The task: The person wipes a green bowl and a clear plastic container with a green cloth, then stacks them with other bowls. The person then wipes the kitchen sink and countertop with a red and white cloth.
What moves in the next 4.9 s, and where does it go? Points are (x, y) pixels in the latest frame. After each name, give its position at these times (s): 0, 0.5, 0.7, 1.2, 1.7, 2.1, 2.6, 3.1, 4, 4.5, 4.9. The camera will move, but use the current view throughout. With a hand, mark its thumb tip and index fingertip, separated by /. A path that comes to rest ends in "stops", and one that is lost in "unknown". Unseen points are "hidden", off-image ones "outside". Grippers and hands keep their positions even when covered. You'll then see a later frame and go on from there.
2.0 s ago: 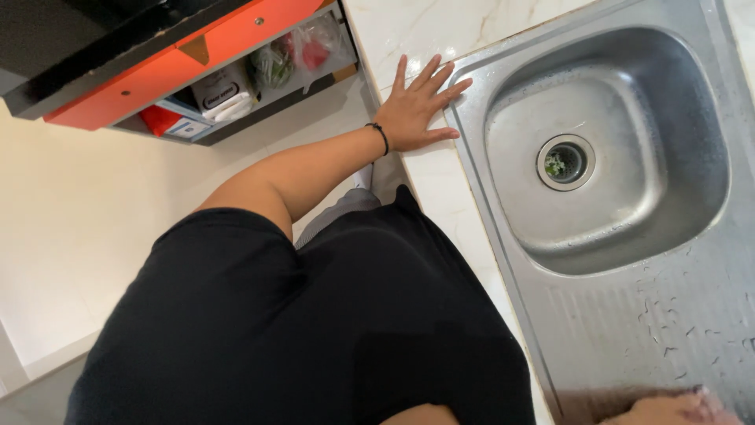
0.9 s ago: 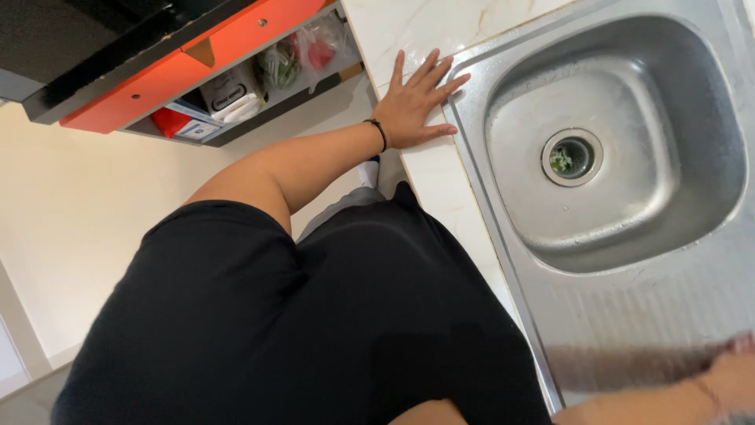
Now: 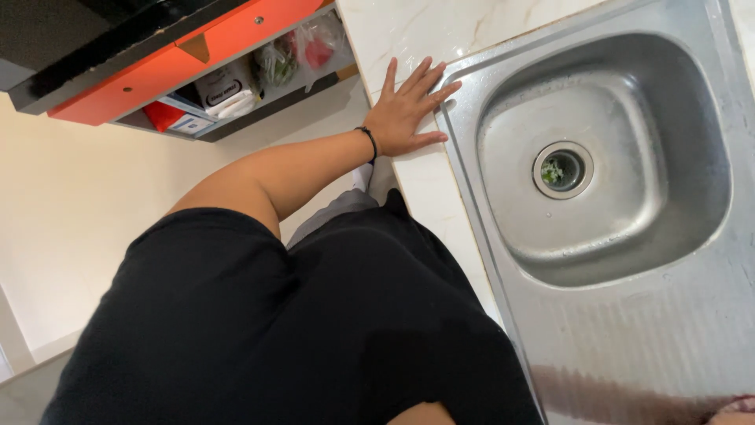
red and white checked cloth: (740, 288) (745, 241) (701, 247) outside (708, 142) (710, 388) (504, 171) (475, 168) (485, 181) (496, 250) (516, 241)
left hand: (449, 140)/(459, 84) (456, 129)/(462, 78) (465, 132)/(473, 79) (471, 149)/(483, 93) (460, 141)/(474, 86) (442, 137)/(459, 86) (452, 177)/(485, 130) (488, 165)/(499, 177) (476, 204)/(490, 196) (492, 247)/(487, 249) (480, 202)/(478, 199)

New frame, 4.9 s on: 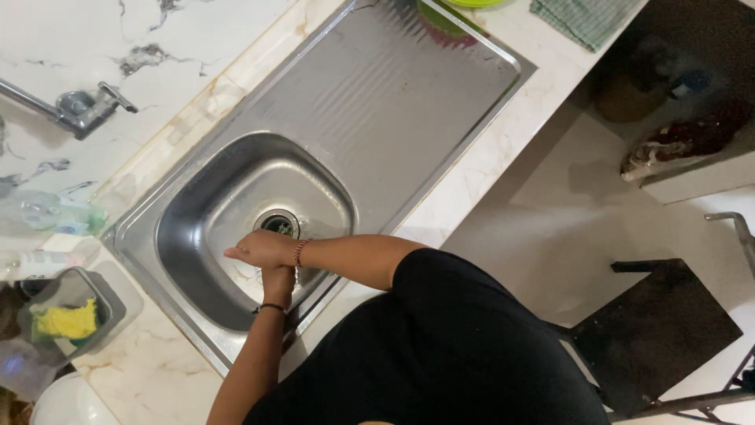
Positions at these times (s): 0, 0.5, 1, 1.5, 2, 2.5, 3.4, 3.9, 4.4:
red and white checked cloth: (263, 257) (264, 233) (399, 144) (437, 35) outside (247, 86) (197, 127) (428, 59) (298, 229)
left hand: (290, 256)/(290, 257) (247, 243)/(247, 228) (236, 279)/(223, 253) (226, 285)/(195, 288) (246, 276)/(208, 287) (243, 271)/(206, 278) (251, 270)/(212, 279) (262, 304)/(218, 302) (243, 325)/(213, 312)
right hand: (224, 255)/(249, 262) (255, 230)/(258, 202) (407, 134)/(407, 120) (422, 39)/outside outside (254, 72)/(230, 75) (218, 108)/(192, 114) (425, 76)/(417, 65) (309, 229)/(292, 229)

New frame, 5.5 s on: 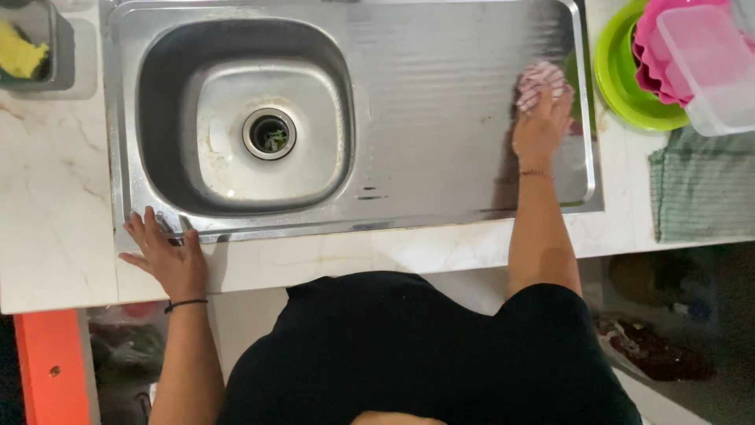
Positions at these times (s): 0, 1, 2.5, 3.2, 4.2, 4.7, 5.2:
red and white checked cloth: (541, 87) (287, 232) (150, 232) (92, 111) (323, 63) (346, 196) (397, 110)
left hand: (192, 225)/(148, 208) (299, 250)/(294, 222) (172, 234)/(135, 219) (120, 117)/(93, 86) (339, 74)/(336, 50) (357, 198)/(369, 176) (165, 165)/(147, 132)
right hand: (519, 109)/(536, 84) (338, 261)/(323, 237) (332, 246)/(324, 220) (307, 261)/(303, 235) (292, 277)/(296, 246) (305, 249)/(323, 227) (376, 124)/(389, 97)

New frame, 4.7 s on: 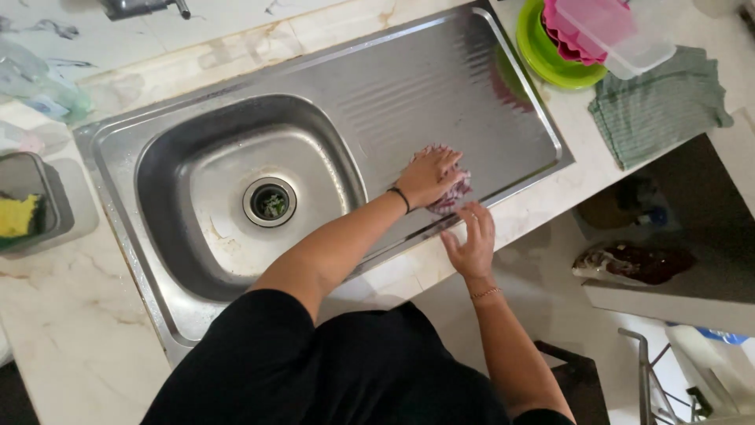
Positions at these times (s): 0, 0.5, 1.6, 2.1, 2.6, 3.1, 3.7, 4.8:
red and white checked cloth: (442, 181) (457, 86) (398, 4) (483, 77) (376, 236) (209, 336) (137, 162) (191, 46)
left hand: (459, 176)/(457, 154) (288, 204)/(258, 179) (338, 283)/(286, 289) (327, 285)/(273, 290) (396, 294)/(349, 276) (253, 311)/(214, 316) (164, 169)/(135, 148) (198, 55)/(181, 43)
right hand: (432, 240)/(445, 213) (438, 106)/(445, 77) (375, 33)/(379, 7) (462, 97)/(469, 68) (384, 234)/(368, 213) (475, 211)/(467, 188) (465, 238)/(464, 206) (461, 231)/(449, 231)

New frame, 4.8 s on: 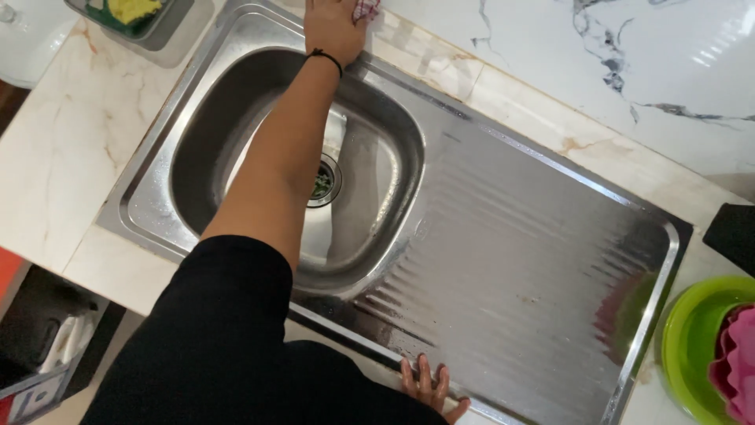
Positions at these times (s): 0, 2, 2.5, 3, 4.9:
red and white checked cloth: (363, 9) hidden outside outside hidden

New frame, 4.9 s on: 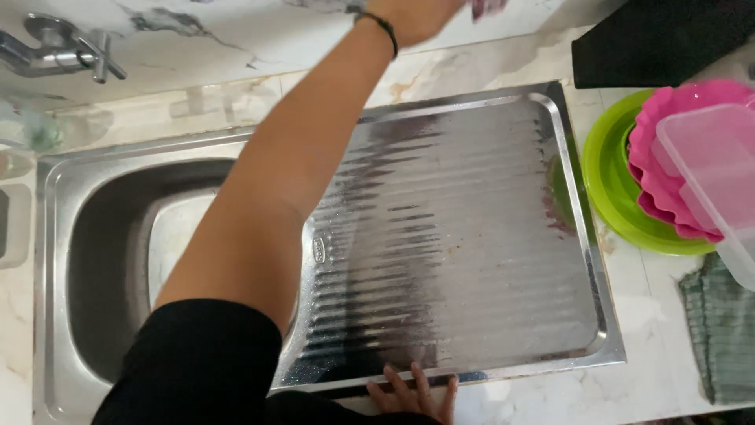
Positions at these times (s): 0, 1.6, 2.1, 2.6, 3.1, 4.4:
red and white checked cloth: hidden hidden (112, 195) (126, 264) (122, 410) (413, 303)
right hand: (382, 389)/(373, 378) (408, 402)/(397, 379) (394, 406)/(402, 367) (405, 386)/(413, 354) (279, 417)/(278, 391) (384, 324)/(399, 293)

